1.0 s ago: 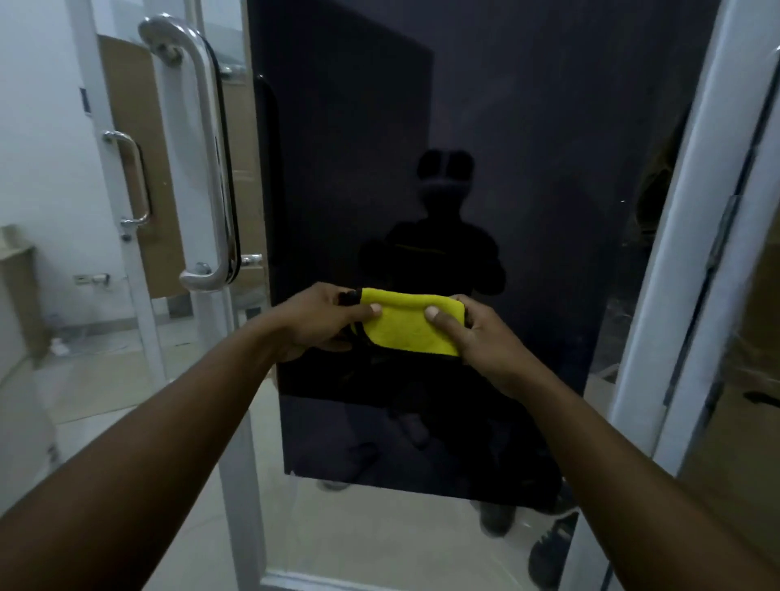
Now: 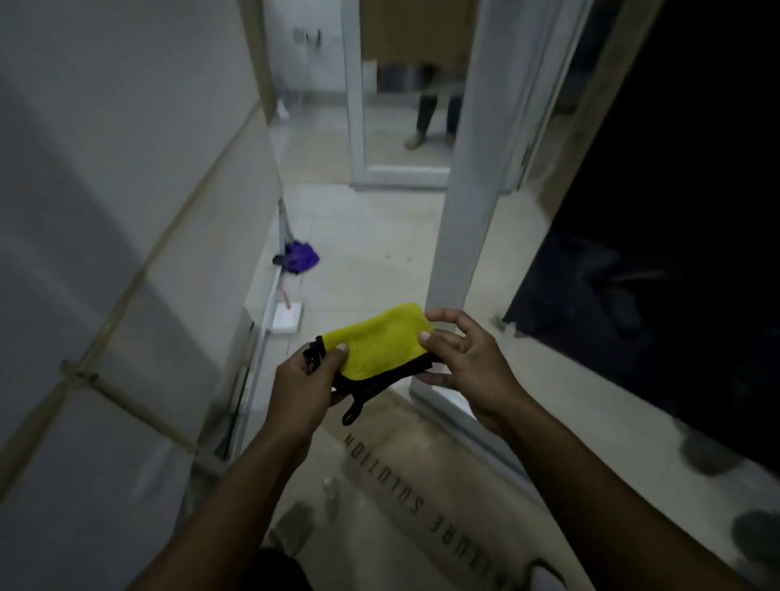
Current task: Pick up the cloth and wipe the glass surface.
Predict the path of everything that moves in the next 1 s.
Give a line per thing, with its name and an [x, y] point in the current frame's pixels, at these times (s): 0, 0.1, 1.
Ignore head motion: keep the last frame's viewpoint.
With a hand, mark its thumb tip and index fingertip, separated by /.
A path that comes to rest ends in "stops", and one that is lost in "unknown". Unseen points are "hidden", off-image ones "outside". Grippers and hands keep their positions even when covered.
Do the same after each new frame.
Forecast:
yellow cloth with black trim: [375, 347] [359, 369] [290, 539]
left hand: [340, 352]/[341, 341] [327, 375]/[328, 364] [268, 560]/[258, 556]
right hand: [423, 337]/[422, 322] [397, 357]/[398, 346] [317, 537]/[309, 523]

